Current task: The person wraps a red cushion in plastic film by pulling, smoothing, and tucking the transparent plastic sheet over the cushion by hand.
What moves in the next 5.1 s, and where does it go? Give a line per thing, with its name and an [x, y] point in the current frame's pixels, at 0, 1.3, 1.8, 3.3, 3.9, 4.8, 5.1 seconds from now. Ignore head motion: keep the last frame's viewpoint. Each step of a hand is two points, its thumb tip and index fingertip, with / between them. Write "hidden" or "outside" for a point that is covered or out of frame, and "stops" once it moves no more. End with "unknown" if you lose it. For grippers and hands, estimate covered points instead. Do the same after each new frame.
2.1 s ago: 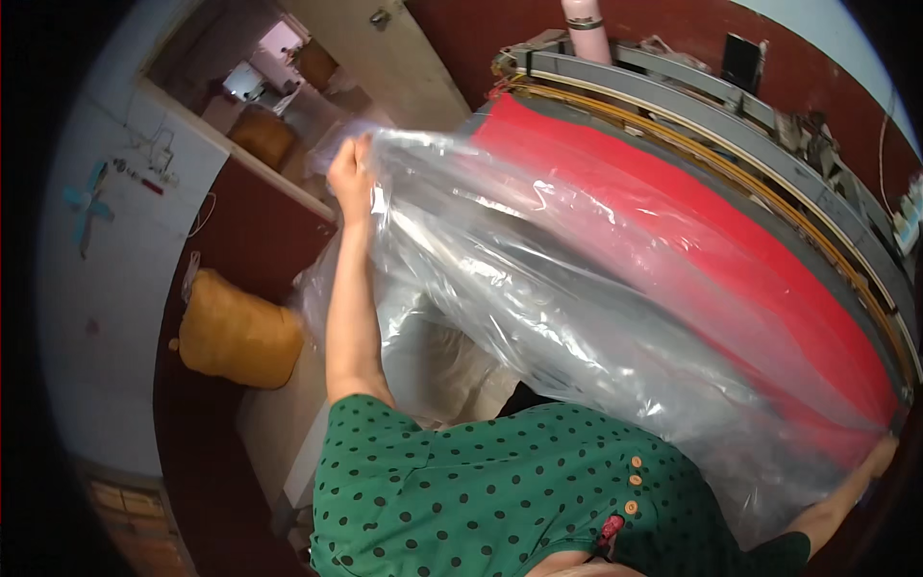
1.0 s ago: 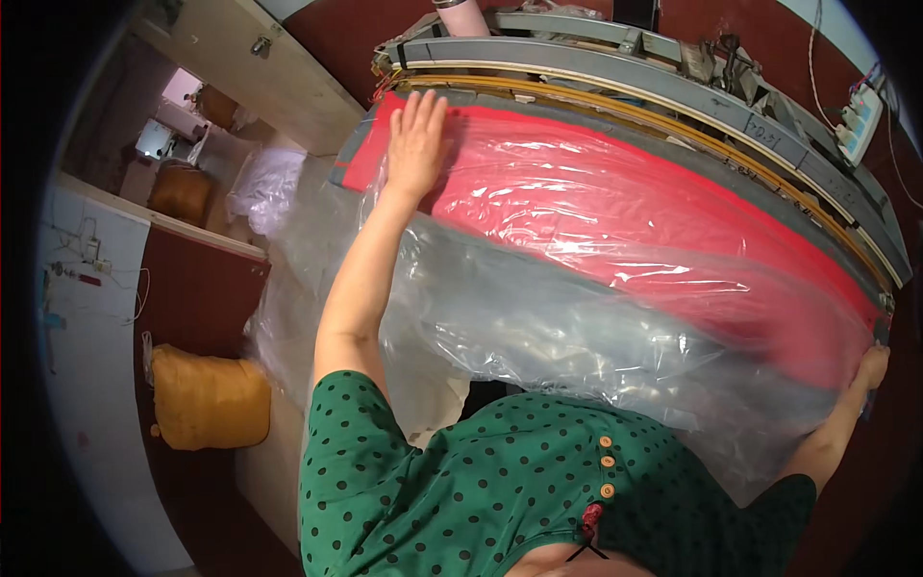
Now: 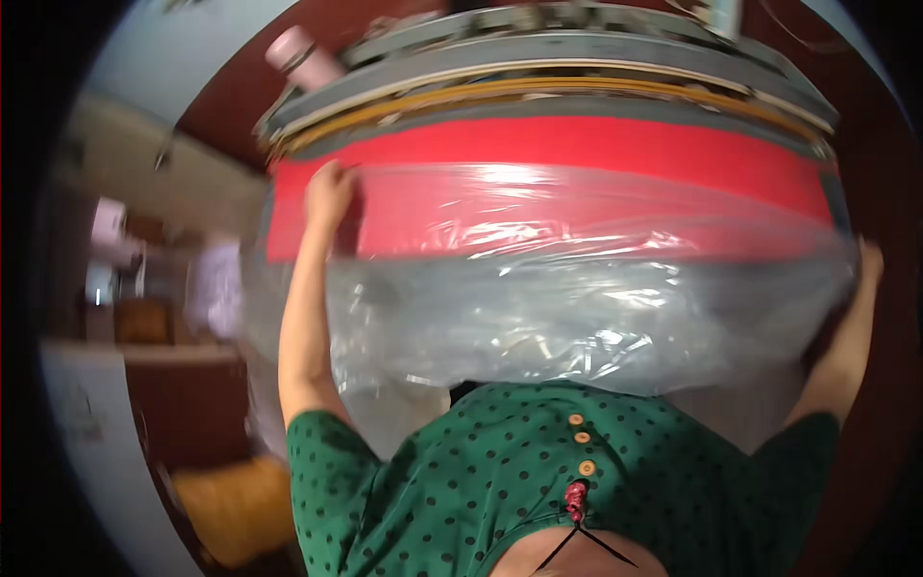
clear plastic sheet: [577, 281] [568, 246] [489, 272] [606, 302] [605, 279] [621, 275] [620, 261]
left hand: [337, 174]/[331, 176] [280, 167]/[282, 166] [274, 247]/[272, 238] [336, 203]/[314, 173] [444, 218]/[446, 234] [459, 174]/[443, 172] [393, 145]/[401, 156]
right hand: [855, 229]/[858, 235] [814, 138]/[814, 142] [520, 65]/[508, 39] [838, 217]/[842, 222] [834, 208]/[837, 212] [864, 229]/[864, 232] [863, 185]/[863, 190]

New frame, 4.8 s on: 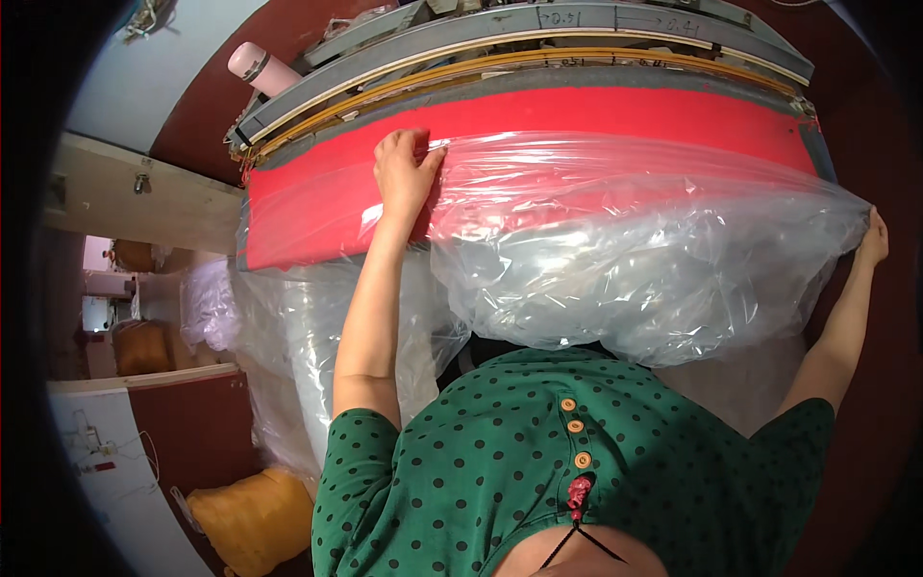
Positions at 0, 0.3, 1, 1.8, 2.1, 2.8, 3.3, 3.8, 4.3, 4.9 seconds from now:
clear plastic sheet: [613, 245] [610, 230] [605, 213] [574, 215] [531, 243] [529, 236] [494, 234] [556, 237] [659, 275] [493, 218]
left hand: [442, 147]/[427, 146] [377, 123]/[385, 134] [318, 118]/[320, 123] [323, 129]/[329, 131] [316, 170]/[318, 173] [335, 252]/[336, 252] [268, 194]/[262, 196] [282, 166]/[262, 160] [779, 239]/[780, 215] [777, 306]/[778, 312]
right hand: [874, 209]/[873, 212] [871, 162]/[872, 167] [786, 92]/[789, 99] [784, 48]/[797, 38] [382, 126]/[359, 102] [525, 57]/[519, 55] [803, 129]/[804, 133] [821, 154]/[824, 155] [825, 146]/[824, 152] [812, 135]/[810, 135]

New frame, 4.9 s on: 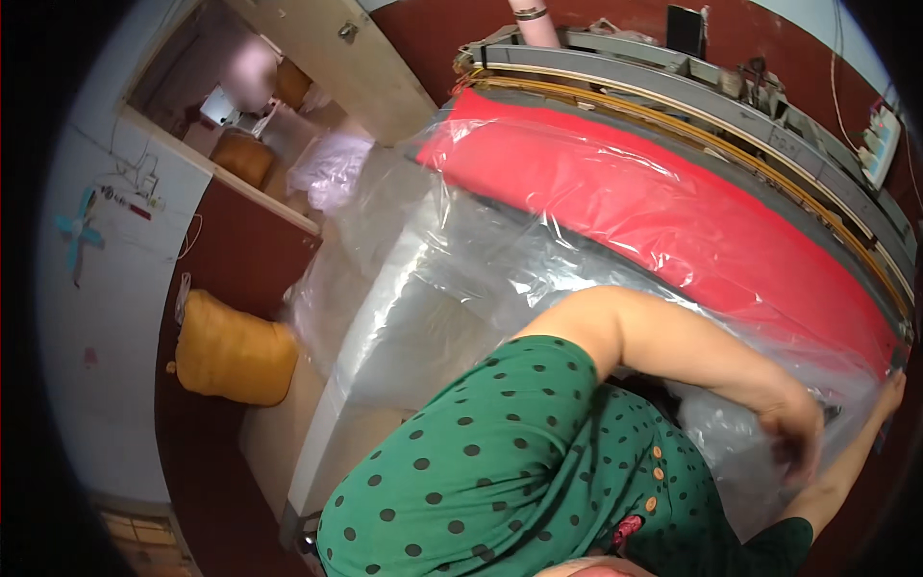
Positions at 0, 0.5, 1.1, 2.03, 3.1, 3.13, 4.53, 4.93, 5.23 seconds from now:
clear plastic sheet: [620, 267] [631, 290] [609, 290] [640, 301] [664, 315] [666, 316] [652, 265] [594, 243] [655, 294]
left hand: [803, 460]/[801, 467] [358, 224]/[400, 169] [393, 203]/[401, 207] [522, 172]/[520, 143] [563, 144]/[555, 140] [563, 144]/[557, 139] [538, 95]/[538, 95] [453, 110]/[441, 109] [539, 215]/[534, 175]
right hand: [897, 356]/[896, 355] [902, 382]/[903, 386] [899, 377]/[899, 382] [896, 376]/[897, 381] unknown

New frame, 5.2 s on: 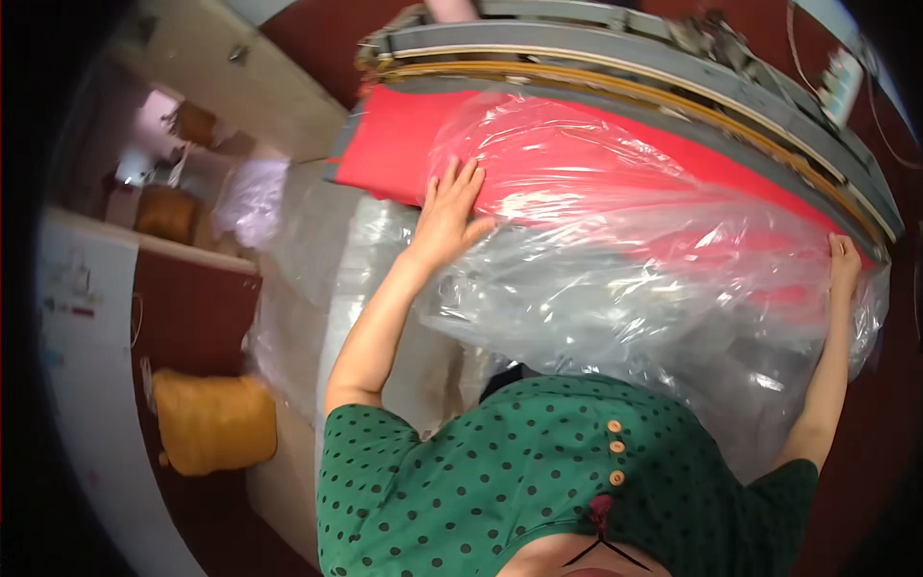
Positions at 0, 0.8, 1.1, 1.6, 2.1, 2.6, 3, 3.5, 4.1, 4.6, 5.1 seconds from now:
clear plastic sheet: [635, 274] [653, 290] [654, 281] [652, 278] [667, 281] [668, 282] [678, 292] [683, 301] [688, 260] [676, 259] [670, 282]
left hand: [492, 216]/[477, 171] [454, 250]/[448, 252] [405, 139]/[399, 130] [524, 197]/[527, 157] [521, 137]/[528, 128] [525, 119]/[523, 114] [547, 117]/[540, 115] [557, 119]/[548, 114] [484, 66]/[485, 74] [465, 71]/[462, 73] [510, 95]/[510, 103]
right hand: [833, 235]/[833, 240] [854, 267]/[853, 272] [854, 271]/[853, 276] [853, 271]/[852, 278] [853, 271]/[852, 277] [852, 270]/[852, 276] [871, 306]/[870, 305] [869, 338]/[870, 333] [845, 202]/[843, 208] [851, 211]/[848, 212] [828, 349]/[826, 355]

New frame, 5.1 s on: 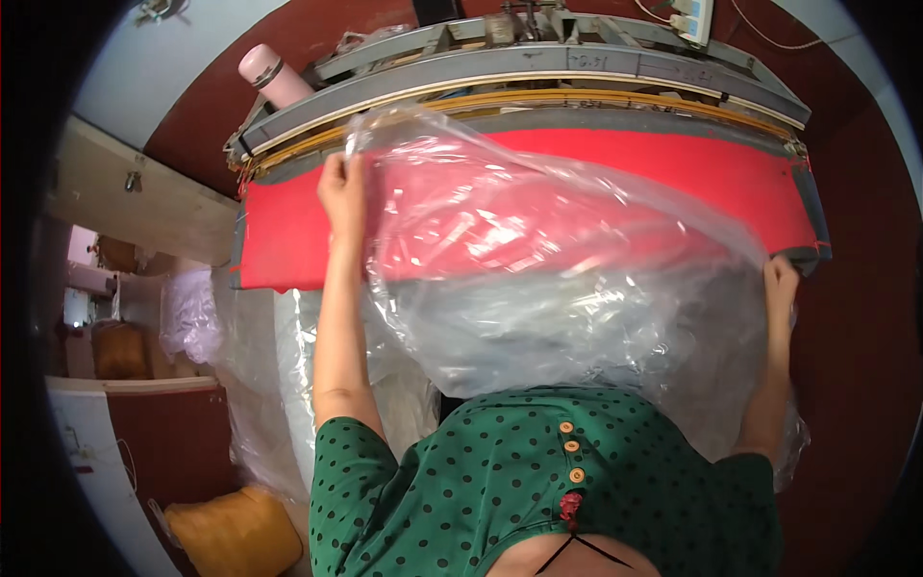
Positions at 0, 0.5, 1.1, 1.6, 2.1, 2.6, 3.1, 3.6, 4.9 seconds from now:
clear plastic sheet: [562, 274] [570, 313] [586, 290] [540, 277] [589, 298] [642, 307] [626, 300] [546, 310] [554, 275]
left hand: [354, 156]/[358, 163] [451, 190]/[469, 167] [320, 329]/[328, 319] [296, 215]/[274, 199] [456, 190]/[478, 177] [653, 323]/[645, 312] [535, 311]/[517, 253] [168, 327]/[172, 319] [363, 182]/[352, 184]
right hand: [768, 264]/[768, 271] [510, 164]/[487, 103] [782, 78]/[776, 74] [813, 202]/[816, 206] [806, 197]/[809, 202] [800, 188]/[803, 194] [797, 186]/[798, 192] [801, 186]/[804, 188] [839, 218]/[835, 217]

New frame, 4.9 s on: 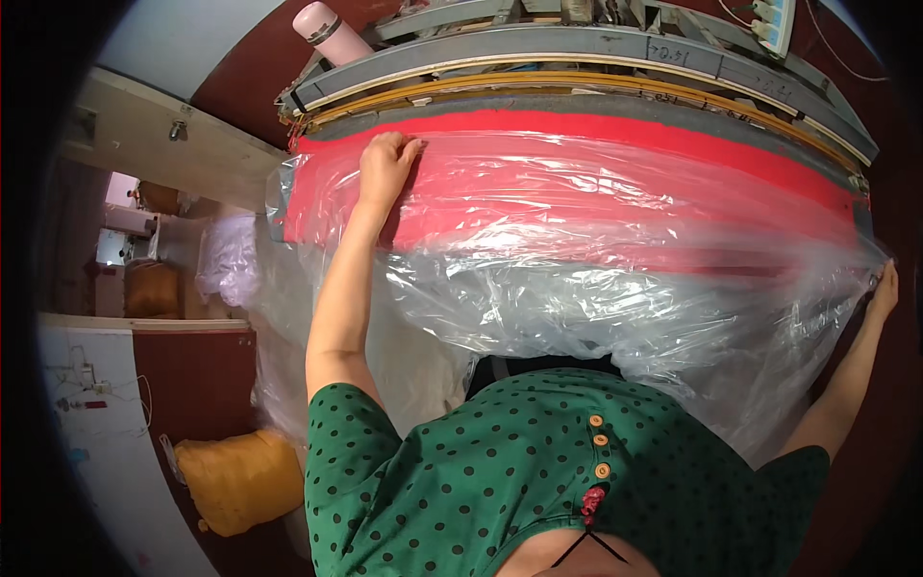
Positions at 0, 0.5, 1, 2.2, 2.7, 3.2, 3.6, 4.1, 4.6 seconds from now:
clear plastic sheet: [606, 267] [627, 259] [642, 231] [624, 268] [631, 279] [613, 276] [618, 273] [626, 275] [643, 254]
left hand: [418, 147]/[406, 148] [350, 121]/[363, 128] [349, 106]/[353, 114] [433, 269]/[422, 216] [431, 279]/[430, 263] [357, 180]/[356, 175] [387, 202]/[386, 197] [414, 140]/[403, 143] [392, 101]/[394, 109]
right hand: [888, 262]/[884, 260] [882, 211]/[878, 221] [847, 161]/[849, 170] [830, 216]/[835, 225] [840, 225]/[843, 235] [838, 225]/[841, 236] [839, 226]/[842, 238] [839, 224]/[843, 237] [835, 169]/[834, 174]

